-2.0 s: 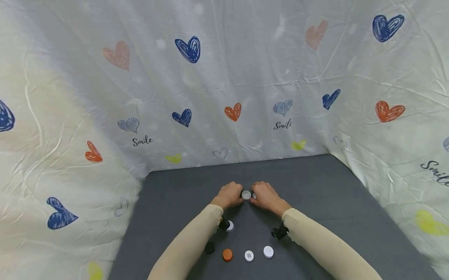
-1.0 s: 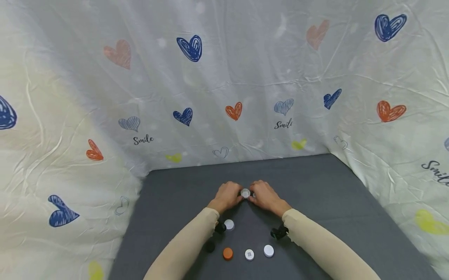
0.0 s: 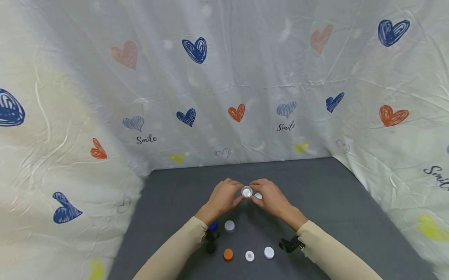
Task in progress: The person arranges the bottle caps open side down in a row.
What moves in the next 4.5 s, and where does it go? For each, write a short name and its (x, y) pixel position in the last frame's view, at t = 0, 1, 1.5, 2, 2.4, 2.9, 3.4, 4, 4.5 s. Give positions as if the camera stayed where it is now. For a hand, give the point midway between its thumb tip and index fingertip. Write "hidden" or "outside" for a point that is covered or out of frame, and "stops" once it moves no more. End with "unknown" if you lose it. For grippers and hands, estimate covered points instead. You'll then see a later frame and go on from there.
large white bottle cap: (247, 191) (243, 206) (241, 212) (242, 211) (241, 211) (240, 209) (240, 210) (243, 211) (242, 212)
left hand: (244, 193) (239, 208) (237, 214) (236, 212) (235, 213) (235, 212) (236, 214) stops
right hand: (247, 193) (243, 207) (241, 214) stops

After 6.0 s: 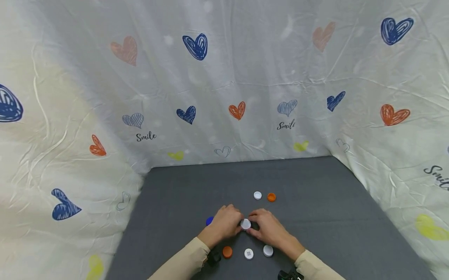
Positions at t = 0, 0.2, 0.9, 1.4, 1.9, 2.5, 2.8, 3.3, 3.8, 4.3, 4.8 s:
left hand: (241, 226) (241, 227) (241, 210) (250, 194) (253, 193) (253, 196) (254, 196) (253, 194) (253, 192) (250, 194) (245, 200)
right hand: (245, 226) (245, 227) (253, 213) (260, 196) (260, 195) (258, 196) (258, 197) (258, 195) (257, 193) (253, 195) (249, 200)

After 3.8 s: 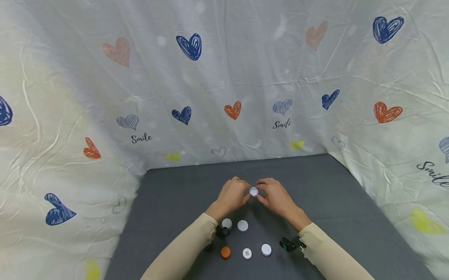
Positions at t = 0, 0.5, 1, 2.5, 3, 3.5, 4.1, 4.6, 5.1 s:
white bottle cap with green logo: (253, 191) (250, 193) (245, 197) (241, 202) (240, 202) (243, 203) (249, 205) (261, 214) (261, 223)
left hand: (250, 191) (247, 194) (242, 200) (236, 203) (237, 204) (237, 204) (246, 207) (257, 216) (256, 224)
right hand: (254, 192) (250, 195) (246, 200) (241, 204) (241, 204) (243, 205) (248, 206) (260, 216) (261, 224)

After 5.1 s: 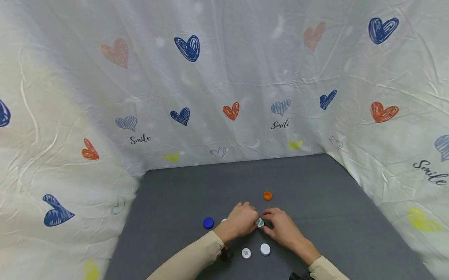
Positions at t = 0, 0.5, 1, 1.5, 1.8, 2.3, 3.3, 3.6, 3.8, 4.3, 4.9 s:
orange bottle cap: (267, 196) (267, 196) (267, 196) (267, 196) (268, 196) (268, 196) (260, 193) (255, 192) (251, 193) (242, 200) (239, 210)
left hand: (255, 224) (255, 227) (256, 206) (263, 193) (264, 194) (265, 197) (257, 192) (253, 192) (248, 194) (239, 202) (235, 212)
right hand: (260, 224) (259, 227) (268, 206) (270, 196) (270, 196) (269, 197) (260, 195) (255, 194) (250, 195) (242, 202) (239, 212)

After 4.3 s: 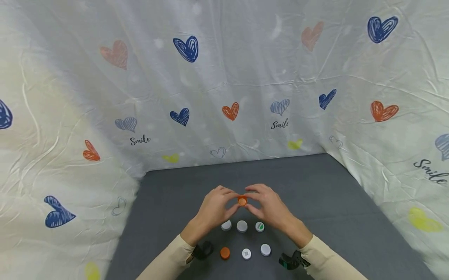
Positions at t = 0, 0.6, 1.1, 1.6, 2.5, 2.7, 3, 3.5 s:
orange bottle cap: (242, 201) (238, 211) (239, 209) (237, 206) (240, 208) (238, 205) stops
left hand: (239, 203) (235, 213) (234, 210) (233, 208) (236, 210) (235, 207) (234, 203) (232, 205)
right hand: (242, 203) (238, 213) (238, 210) (240, 208) (240, 209) (238, 207) stops

